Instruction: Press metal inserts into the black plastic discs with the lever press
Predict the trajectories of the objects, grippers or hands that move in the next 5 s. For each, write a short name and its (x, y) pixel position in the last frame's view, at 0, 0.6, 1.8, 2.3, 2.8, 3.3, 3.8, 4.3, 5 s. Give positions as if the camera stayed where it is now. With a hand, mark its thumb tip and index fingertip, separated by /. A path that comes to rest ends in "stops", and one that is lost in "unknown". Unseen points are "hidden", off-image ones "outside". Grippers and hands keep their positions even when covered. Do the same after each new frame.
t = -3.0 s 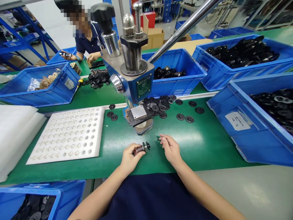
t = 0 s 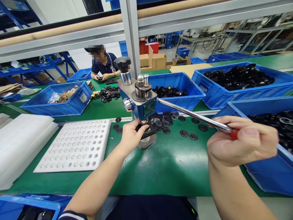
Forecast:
press lever with red knob: (204, 120) (194, 122) (186, 122) (178, 121) (172, 67) stops
black disc with metal insert: (142, 125) (142, 127) (142, 127) (140, 127) (144, 148) (145, 165) (146, 166) (146, 168) hidden
small black plastic disc: hidden hidden hidden hidden (147, 149) (146, 165) (147, 166) (148, 168) hidden
left hand: (145, 125)/(146, 122) (146, 125)/(144, 125) (148, 124)/(144, 124) (148, 124)/(143, 124) (143, 148)/(142, 145) (146, 165)/(148, 163) (145, 166)/(147, 164) (142, 165)/(146, 164) (149, 167)/(149, 161)
right hand: (245, 128)/(233, 129) (224, 133)/(214, 131) (215, 135)/(198, 131) (205, 135)/(194, 134) (189, 149)/(185, 136) (151, 165)/(147, 163) (150, 167)/(149, 164) (151, 169)/(150, 167) (169, 131)/(171, 130)

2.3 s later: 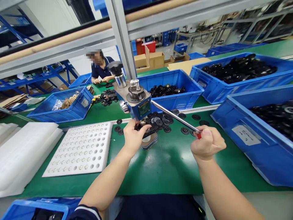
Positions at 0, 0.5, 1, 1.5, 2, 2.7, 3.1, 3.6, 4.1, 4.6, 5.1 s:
press lever with red knob: (179, 119) (209, 42) stops
black disc with metal insert: (141, 126) (145, 147) (148, 165) (149, 165) (150, 167) hidden hidden hidden hidden hidden hidden
small black plastic disc: hidden (148, 148) (149, 164) (151, 166) (152, 168) hidden hidden hidden hidden hidden hidden
large black plastic disc: hidden hidden hidden hidden hidden (167, 130) (169, 130) (170, 138) (171, 139) (169, 139) (169, 157)
left hand: (149, 123)/(143, 124) (145, 147)/(143, 144) (149, 164)/(151, 163) (148, 165)/(150, 163) (146, 165)/(149, 163) (153, 166)/(152, 161) (152, 165)/(152, 163) (154, 165)/(153, 162) (132, 148)/(131, 145) unknown
right hand: (206, 132)/(196, 131) (190, 147)/(185, 134) (154, 164)/(150, 162) (153, 166)/(152, 163) (154, 169)/(153, 166) (171, 129)/(173, 128) (167, 132)/(170, 125) (167, 139)/(166, 133) (168, 139)/(169, 133) (170, 143)/(167, 136) (172, 159)/(164, 152)

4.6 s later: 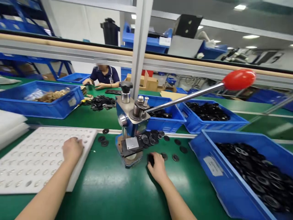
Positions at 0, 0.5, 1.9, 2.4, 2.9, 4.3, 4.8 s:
large black plastic disc: (151, 159) (149, 180) (135, 182) (128, 182) (132, 184) (127, 182) (125, 182)
cylindrical metal insert: hidden (76, 140) (130, 186) (124, 188) (128, 188) (121, 185) (120, 186)
right hand: (151, 164)/(150, 156) (151, 183)/(145, 174) (135, 182)/(130, 176) (127, 200)/(126, 180) (128, 205)/(128, 181) (154, 157)/(156, 146) (158, 149)/(155, 146)

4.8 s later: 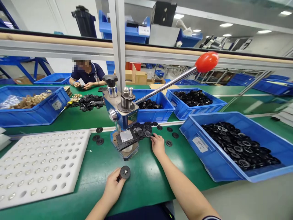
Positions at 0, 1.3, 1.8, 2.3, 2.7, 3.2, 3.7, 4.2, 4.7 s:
press lever with red knob: (176, 80) (176, 80) (176, 80) (176, 80) (176, 80) (176, 80) (176, 80) (181, 84) (178, 116)
large black plastic disc: (125, 172) (124, 176) (124, 180) (125, 176) (124, 169) (123, 135) (125, 135) stops
cylindrical metal insert: (120, 177) hidden hidden hidden (118, 172) (118, 131) (119, 132) (121, 131) (122, 132)
small black plastic disc: (152, 136) (127, 174) (126, 177) (127, 175) (129, 167) hidden hidden hidden hidden
left hand: (127, 174)/(127, 174) (125, 177)/(129, 175) (125, 179)/(130, 177) (125, 177)/(129, 178) (123, 174)/(122, 174) (125, 133)/(120, 133) (128, 133)/(128, 130) stops
right hand: (152, 138)/(149, 136) (125, 180)/(124, 168) (124, 184)/(124, 174) (125, 180)/(124, 169) (141, 160)/(138, 158) (141, 163)/(138, 163) (162, 131)/(159, 127) (215, 67)/(215, 57) (225, 117)/(205, 115)

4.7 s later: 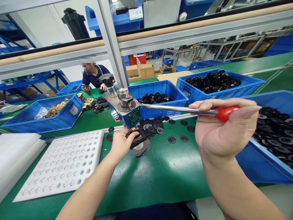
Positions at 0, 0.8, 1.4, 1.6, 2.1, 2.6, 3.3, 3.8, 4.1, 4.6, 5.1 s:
press lever with red knob: (188, 110) (179, 122) (170, 123) (162, 124) (162, 123) (172, 124) (165, 124) (186, 58) stops
large black plastic disc: (135, 134) (134, 134) (131, 136) (131, 134) (132, 134) (133, 134) (133, 134) (144, 176) (144, 186) (144, 181) (156, 178)
cylindrical metal insert: (131, 131) hidden hidden hidden hidden hidden hidden (138, 174) (145, 186) (145, 180) (155, 177)
small black plastic disc: hidden hidden hidden hidden hidden hidden hidden (147, 176) (145, 185) (145, 180) (155, 177)
left hand: (136, 131)/(138, 129) (138, 131)/(138, 132) (138, 132)/(134, 131) (138, 131)/(134, 131) (139, 131)/(134, 131) (139, 131)/(135, 132) (139, 132)/(135, 131) (139, 167)/(139, 167) (141, 179)/(144, 187) (144, 178)/(143, 191) (148, 185)/(150, 191)
right hand: (261, 104)/(227, 104) (203, 129)/(199, 127) (199, 134)/(192, 131) (187, 136)/(181, 133) (187, 132)/(179, 136) (193, 129)/(187, 126) (189, 134)/(182, 136) unknown

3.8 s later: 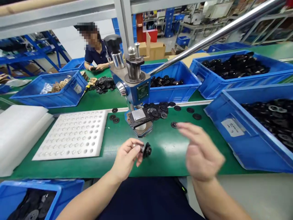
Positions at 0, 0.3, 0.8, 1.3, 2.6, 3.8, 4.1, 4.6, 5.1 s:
large black plastic disc: (146, 150) (144, 159) (145, 155) (155, 155) hidden hidden hidden hidden hidden
cylindrical metal insert: (140, 149) (145, 159) (145, 155) (155, 154) hidden hidden hidden hidden hidden
small black plastic disc: (149, 150) (145, 158) (146, 154) (155, 154) hidden hidden hidden hidden hidden
large black plastic disc: hidden hidden hidden hidden (176, 126) (176, 126) (177, 125) (154, 147) (148, 146)
cylindrical metal insert: hidden hidden hidden hidden hidden (93, 116) (102, 121) (146, 151) (142, 150)
left hand: (141, 142)/(141, 143) (142, 153)/(145, 160) (145, 153)/(143, 163) (147, 159)/(149, 164) (133, 162)/(139, 159) (93, 114)/(93, 115) (96, 116)/(99, 119) (148, 154)/(148, 149) (145, 152)/(146, 148)

